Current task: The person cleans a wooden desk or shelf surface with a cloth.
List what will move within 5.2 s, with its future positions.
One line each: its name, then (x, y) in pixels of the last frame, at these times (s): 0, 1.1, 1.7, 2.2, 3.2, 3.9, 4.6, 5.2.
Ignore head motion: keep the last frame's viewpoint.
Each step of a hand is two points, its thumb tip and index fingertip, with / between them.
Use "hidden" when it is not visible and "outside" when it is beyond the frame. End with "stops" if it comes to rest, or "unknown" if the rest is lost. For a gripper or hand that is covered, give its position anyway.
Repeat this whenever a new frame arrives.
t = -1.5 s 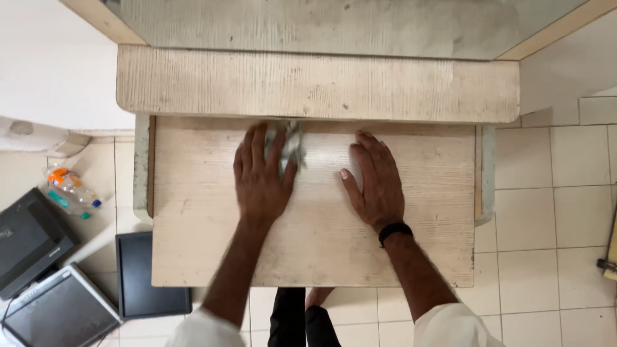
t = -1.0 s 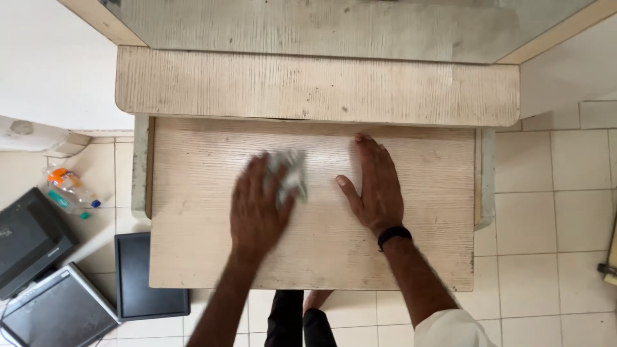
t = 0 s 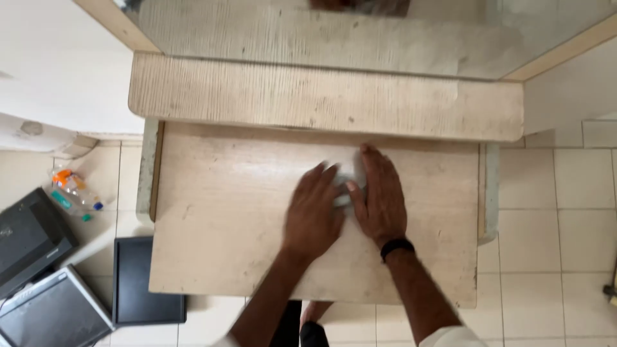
crumpled grey-green cloth: (339, 189) (348, 174) (312, 167) (319, 170) (371, 160) (299, 168) (296, 189) (296, 190)
left hand: (338, 209)/(340, 181) (293, 164)/(289, 136) (307, 184)/(298, 148) (305, 182)/(293, 144) (308, 183)/(292, 139) (306, 182)/(288, 139) (308, 182)/(291, 141) (309, 182)/(288, 137)
right hand: (351, 180)/(367, 148) (341, 197)/(339, 173) (302, 188)/(313, 156) (315, 187)/(337, 157) (355, 160)/(388, 132) (280, 205)/(297, 172) (287, 217)/(302, 183) (319, 185)/(340, 151)

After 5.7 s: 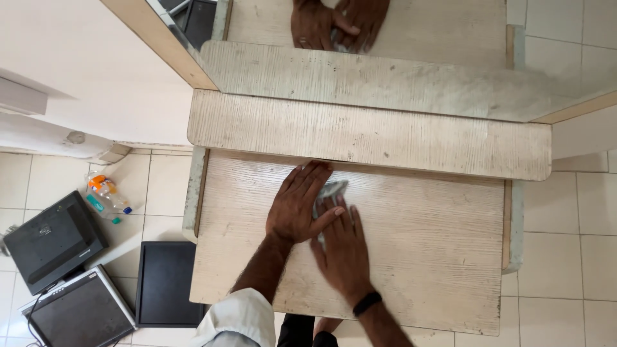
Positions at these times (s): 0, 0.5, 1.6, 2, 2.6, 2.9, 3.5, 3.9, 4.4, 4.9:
crumpled grey-green cloth: (330, 202) (347, 195) (342, 193) (381, 191) (348, 199) (367, 196) (340, 209) (341, 187) (316, 171) (332, 171)
left hand: (343, 208)/(327, 165) (344, 212)/(327, 169) (348, 217)/(327, 164) (346, 218)/(327, 168) (347, 213)/(329, 173) (347, 215)/(329, 173) (344, 222)/(341, 183) (327, 197)/(335, 174) (354, 223)/(353, 201) (330, 172)/(330, 152)
right hand: (311, 235)/(323, 202) (335, 210)/(354, 180) (345, 203)/(366, 178) (365, 192)/(392, 171) (336, 223)/(355, 191) (347, 217)/(365, 188) (326, 236)/(353, 188) (366, 209)/(380, 180) (378, 200)/(393, 173) (382, 204)/(394, 176)

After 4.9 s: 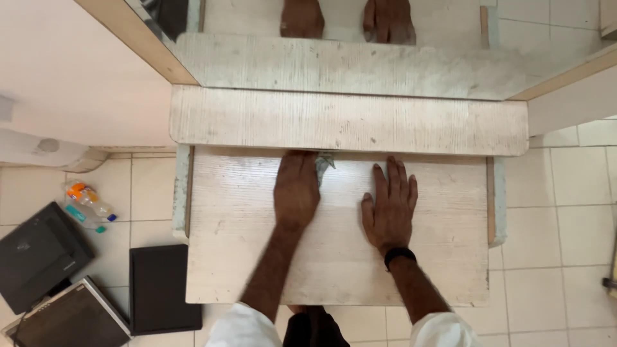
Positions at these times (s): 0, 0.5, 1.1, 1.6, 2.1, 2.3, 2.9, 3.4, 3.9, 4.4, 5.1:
crumpled grey-green cloth: (316, 167) (319, 171) (354, 184) (360, 181) (331, 168) (352, 202) (347, 197) (359, 183) (349, 182) (340, 177) (358, 189)
left hand: (314, 167)/(313, 147) (316, 178)/(324, 157) (358, 206)/(360, 179) (359, 191)/(360, 167) (338, 169)/(330, 148) (353, 230)/(359, 200) (353, 220)/(354, 195) (363, 200)/(363, 172) (359, 193)/(350, 162) (349, 176)/(336, 151) (363, 208)/(357, 178)

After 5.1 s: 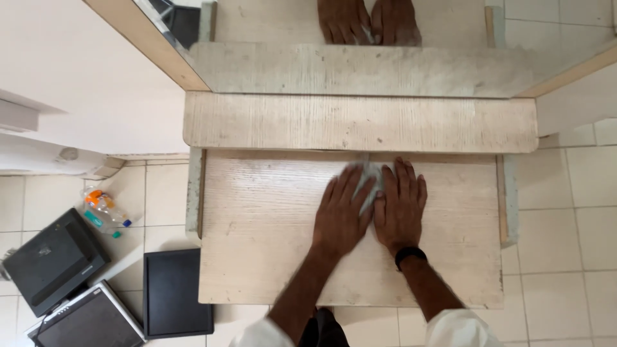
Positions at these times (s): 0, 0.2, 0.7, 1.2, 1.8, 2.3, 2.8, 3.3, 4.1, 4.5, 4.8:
crumpled grey-green cloth: (364, 186) (316, 184) (332, 192) (356, 193) (384, 181) (396, 177) (405, 177) (378, 176) (354, 180) (332, 202) (341, 182)
left hand: (369, 205)/(362, 176) (332, 200)/(324, 169) (339, 210)/(331, 180) (354, 200)/(351, 166) (357, 189)/(334, 150) (354, 187)/(324, 148) (354, 189)/(325, 149) (353, 191)/(324, 154) (351, 190)/(327, 155) stops
right hand: (380, 194)/(386, 168) (378, 191)/(387, 168) (362, 195)/(383, 165) (353, 204)/(372, 168) (382, 191)/(394, 169) (393, 178)/(413, 161) (390, 178)/(409, 156) (375, 180)/(392, 157) (350, 190)/(361, 163) (322, 230)/(325, 195) (349, 193)/(365, 166)

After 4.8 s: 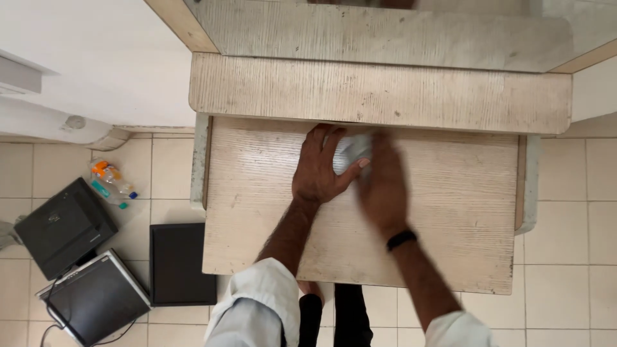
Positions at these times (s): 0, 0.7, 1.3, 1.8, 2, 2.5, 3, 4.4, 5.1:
crumpled grey-green cloth: (358, 153) (349, 165) (402, 148) (392, 147) (344, 160) (340, 171) (371, 161) (382, 171) (383, 170)
left hand: (366, 161)/(344, 128) (364, 167)/(337, 129) (369, 162)/(338, 123) (370, 167)/(336, 125) (370, 169)/(336, 128) (373, 174)/(345, 127) (371, 177)/(367, 153) (368, 179)/(371, 146) (365, 179)/(364, 145)
right hand: (366, 166)/(386, 137) (348, 185)/(358, 155) (379, 152)/(399, 132) (375, 156)/(396, 129) (349, 182)/(370, 150) (330, 198)/(338, 162) (359, 182)/(386, 128) (373, 187)/(392, 152) (377, 183)/(399, 148)

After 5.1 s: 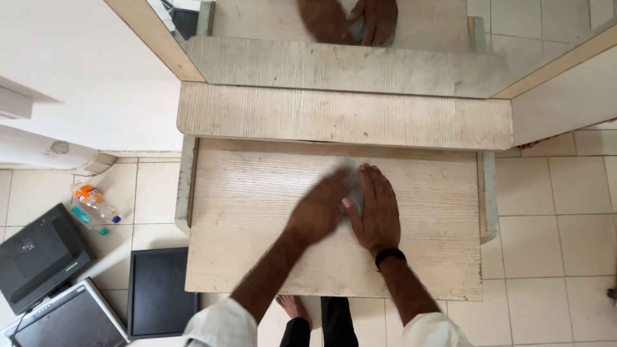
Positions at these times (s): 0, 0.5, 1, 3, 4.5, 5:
crumpled grey-green cloth: (352, 188) (342, 179) (342, 190) (342, 186) hidden hidden
left hand: (337, 197)/(335, 166) (335, 188)/(336, 157) (343, 203)/(334, 159) (327, 188)/(330, 177) (331, 173)/(326, 159) (333, 185)/(323, 163)
right hand: (346, 198)/(363, 167) (335, 205)/(351, 170) (340, 204)/(351, 176) unknown

